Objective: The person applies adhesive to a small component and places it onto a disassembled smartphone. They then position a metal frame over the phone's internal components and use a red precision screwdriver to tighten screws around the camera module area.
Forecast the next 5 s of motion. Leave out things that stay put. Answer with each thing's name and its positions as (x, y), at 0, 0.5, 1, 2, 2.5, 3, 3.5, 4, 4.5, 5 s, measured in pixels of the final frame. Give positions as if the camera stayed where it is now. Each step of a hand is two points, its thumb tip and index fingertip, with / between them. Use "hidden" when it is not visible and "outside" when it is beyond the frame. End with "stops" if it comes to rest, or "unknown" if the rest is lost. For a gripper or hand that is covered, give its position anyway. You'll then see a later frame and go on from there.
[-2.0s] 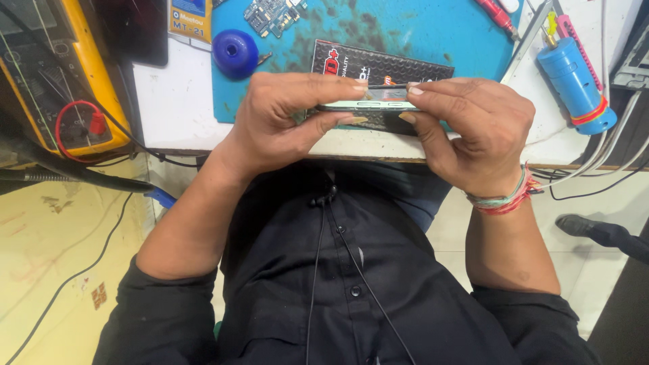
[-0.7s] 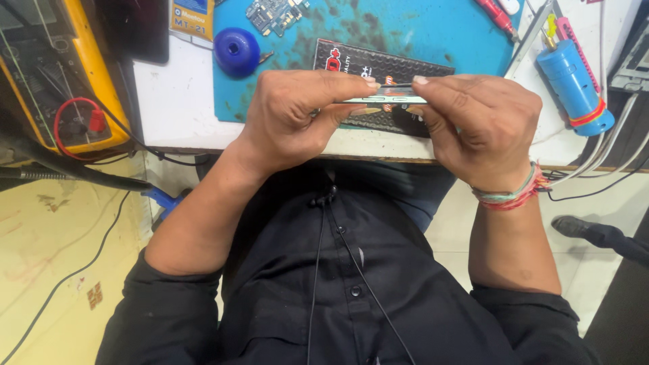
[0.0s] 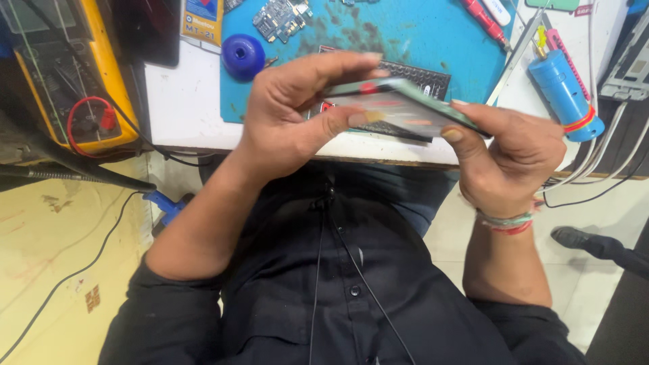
light green smartphone with open back: (404, 105) (424, 151) (439, 134) (383, 81) (369, 75) (310, 25) (425, 118) (422, 144) (424, 149) (427, 140)
white charging cable: (563, 180) (415, 188) (407, 195) (409, 185) (524, 197) (521, 191) (495, 172) (490, 163) (491, 172) (486, 167)
left hand: (361, 112)/(368, 72) (393, 151)/(407, 129) (398, 145)/(407, 111) (357, 101)/(359, 68) (359, 107)/(370, 80) (281, 32)/(290, 8) (394, 173)/(392, 143) (390, 157)/(416, 120) (388, 147)/(414, 134) (392, 133)/(414, 117)
right hand: (443, 127)/(459, 109) (426, 152)/(449, 113) (468, 133)/(485, 109) (419, 135)/(432, 105) (410, 145)/(422, 118) (420, 150)/(424, 132) (447, 138)/(461, 118) (434, 145)/(452, 116) (430, 150)/(448, 124) (426, 135)/(455, 102)

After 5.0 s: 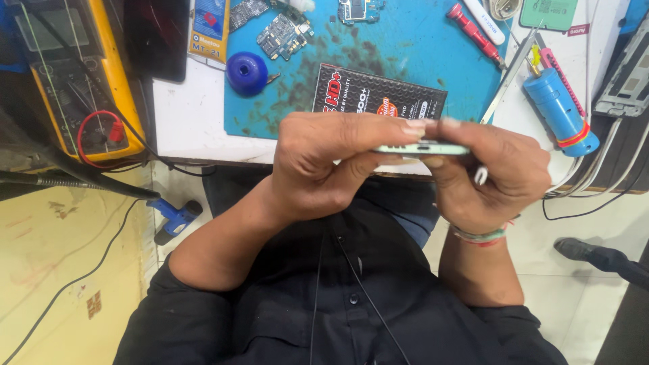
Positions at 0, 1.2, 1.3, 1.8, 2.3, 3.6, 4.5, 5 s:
light green smartphone with open back: (421, 150) (407, 105) (406, 105) (397, 146) (372, 117) (358, 98) (357, 107) (355, 109)
white charging cable: (481, 176) (512, 206) (511, 205) (505, 204) (452, 173) (467, 158) stops
red precision screwdriver: (477, 34) (477, 34) (477, 34) (477, 34) (477, 34) (477, 34) (546, 17) (489, 116)
left hand: (386, 143)/(407, 128) (361, 118)/(368, 83) (361, 119)/(370, 90) (380, 151)/(402, 130) (359, 127)/(404, 112) (398, 129)/(411, 93) (404, 153)/(411, 106) (407, 153)/(410, 111)
right hand: (422, 144)/(449, 112) (393, 121)/(398, 109) (391, 122)/(396, 111) (403, 143)/(405, 117) (445, 172)/(469, 160) (454, 138)/(483, 121) (512, 16)/(537, 3) (476, 119)/(553, 113)

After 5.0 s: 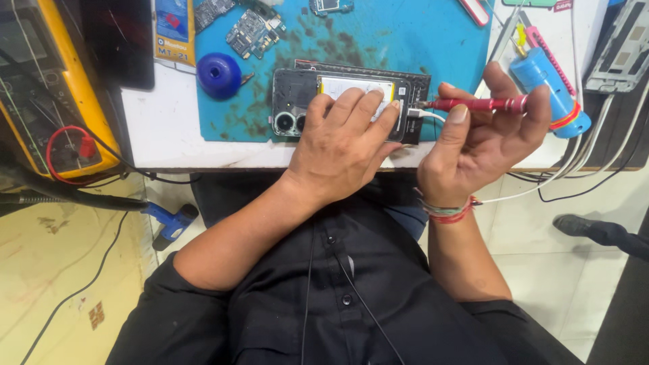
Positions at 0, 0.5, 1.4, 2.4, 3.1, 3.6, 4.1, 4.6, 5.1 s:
red precision screwdriver: (475, 104) (462, 110) (429, 100) (437, 98) (428, 99) (467, 117) (484, 121) (459, 123) (448, 124)
left hand: (395, 147)/(394, 103) (396, 146)/(394, 103) (396, 143)/(393, 103) (395, 144)/(394, 105) (398, 144)/(395, 105) (393, 142)/(390, 110) (390, 144)/(389, 125) stops
right hand: (464, 107)/(543, 96) (456, 109)/(531, 103) (435, 103)/(477, 103) (436, 106)/(467, 99) (434, 103)/(473, 102) (469, 105)/(481, 111) (477, 119)/(504, 107) (457, 125)/(495, 116) (442, 125)/(478, 119)

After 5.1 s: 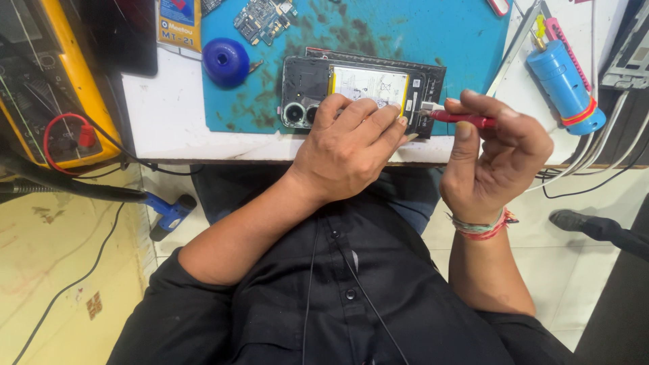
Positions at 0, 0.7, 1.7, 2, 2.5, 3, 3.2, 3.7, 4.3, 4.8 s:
light green smartphone with open back: (351, 95) (355, 96) (357, 98) (356, 98) (360, 96) (365, 97) (362, 96) stops
red precision screwdriver: (467, 120) (444, 112) (445, 113) (498, 96) outside (517, 129) (497, 145) (494, 150) (477, 143) (468, 141)
grey phone frame: (631, 49) (631, 49) (631, 49) (631, 49) outside (606, 16) stops
left hand: (403, 141)/(400, 117) (401, 141)/(402, 120) (405, 142)/(406, 120) (406, 140)/(406, 120) (407, 141)/(409, 120) (409, 138)/(412, 122) (404, 133)/(408, 118) (400, 131)/(397, 120) stops
right hand: (458, 121)/(498, 115) (448, 119)/(484, 118) (456, 118)/(489, 120) (484, 95)/(507, 95) (619, 57)/outside (498, 104)/(525, 88) (495, 144)/(575, 131) (504, 153)/(570, 148) (483, 143)/(544, 137) (474, 141)/(532, 135)

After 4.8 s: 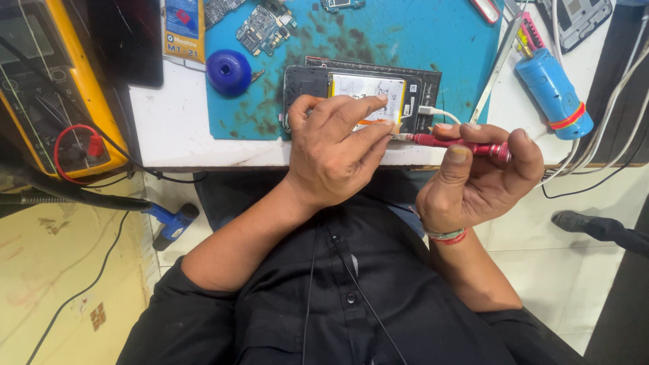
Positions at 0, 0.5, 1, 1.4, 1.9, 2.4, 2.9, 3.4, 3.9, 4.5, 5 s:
light green smartphone with open back: (351, 102) (351, 103) (351, 103) (354, 108) (376, 104) stops
red precision screwdriver: (456, 145) (453, 149) (436, 148) (499, 119) (394, 127) (369, 130) (358, 133) (356, 134) (356, 136) (356, 125) hidden
left hand: (388, 136)/(389, 124) (387, 139)/(389, 127) (385, 140)/(387, 129) (332, 148)/(293, 53) (350, 141)/(320, 66) stops
right hand: (462, 145)/(517, 138) (457, 152)/(515, 144) (443, 157)/(495, 142) (511, 126)/(573, 114) (404, 133)/(425, 104) (376, 130)/(393, 118) (380, 137)/(418, 137) (377, 142)/(407, 139) (373, 137)/(412, 135) (367, 139)/(399, 136) (367, 144)/(398, 136)

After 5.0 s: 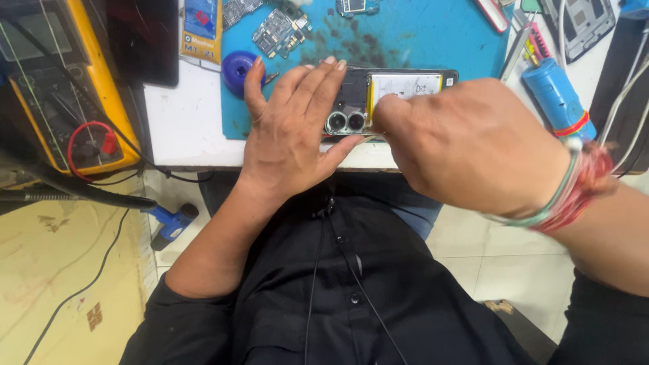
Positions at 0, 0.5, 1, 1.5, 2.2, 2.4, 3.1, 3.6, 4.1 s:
red precision screwdriver: hidden hidden hidden (436, 57) (419, 86) (414, 90) (399, 82) (388, 87) (400, 94)
left hand: (363, 137)/(339, 60) (360, 135)/(334, 59) (368, 142)/(338, 62) (346, 106)/(327, 75) (340, 107)/(339, 95) (340, 108)/(341, 96) (367, 126)/(349, 99) stops
right hand: (383, 139)/(413, 132) (384, 116)/(414, 119) outside/(443, 5) (440, 62)/(478, 30) (421, 92)/(449, 58) (411, 98)/(440, 64) (404, 82)/(416, 47) (392, 87)/(394, 56) (395, 96)/(432, 92)

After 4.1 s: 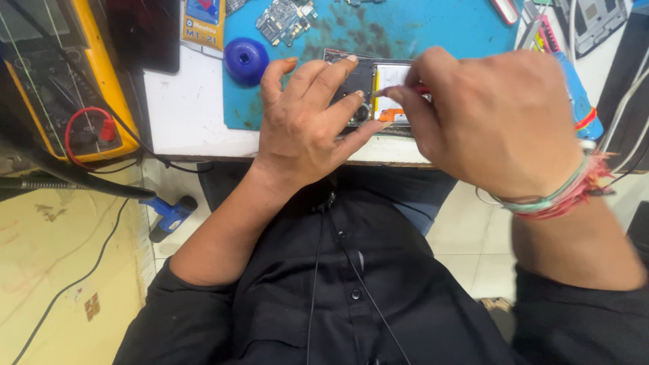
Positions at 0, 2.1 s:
left hand: (374, 125)/(355, 97) (349, 101)/(335, 73)
right hand: (400, 92)/(438, 89) outside

